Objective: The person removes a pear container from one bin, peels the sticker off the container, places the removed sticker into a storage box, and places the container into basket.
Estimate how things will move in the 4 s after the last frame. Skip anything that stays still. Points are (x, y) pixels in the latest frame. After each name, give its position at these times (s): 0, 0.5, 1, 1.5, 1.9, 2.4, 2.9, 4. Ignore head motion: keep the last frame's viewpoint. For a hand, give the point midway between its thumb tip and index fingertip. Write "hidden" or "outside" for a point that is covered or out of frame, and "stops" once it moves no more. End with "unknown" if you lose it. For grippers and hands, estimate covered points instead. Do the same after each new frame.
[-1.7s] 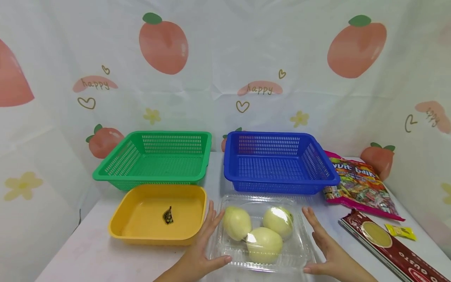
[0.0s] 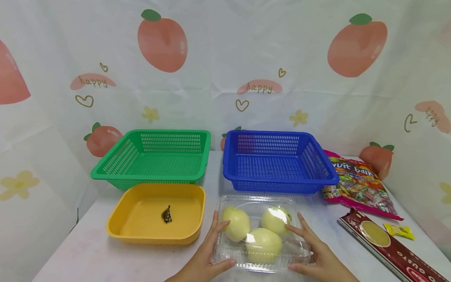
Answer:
clear plastic container of pears: (259, 233) (257, 231) (252, 223) (241, 207) (224, 189) (212, 176) (196, 158) (170, 141)
left hand: (232, 241) (231, 244) (224, 236) (210, 221) (192, 204) (179, 188) (162, 167) (136, 135)
right hand: (286, 245) (284, 245) (280, 237) (269, 221) (252, 203) (238, 189) (219, 166) (188, 136)

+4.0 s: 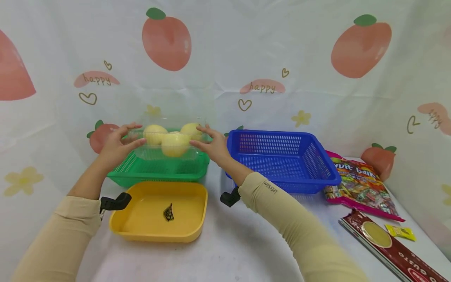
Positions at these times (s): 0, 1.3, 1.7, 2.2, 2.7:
clear plastic container of pears: (173, 139) (170, 153) (173, 157) (170, 158) hidden
left hand: (140, 133) (145, 140) (145, 145) (141, 150) unknown
right hand: (191, 134) (191, 146) (192, 147) (188, 152) unknown

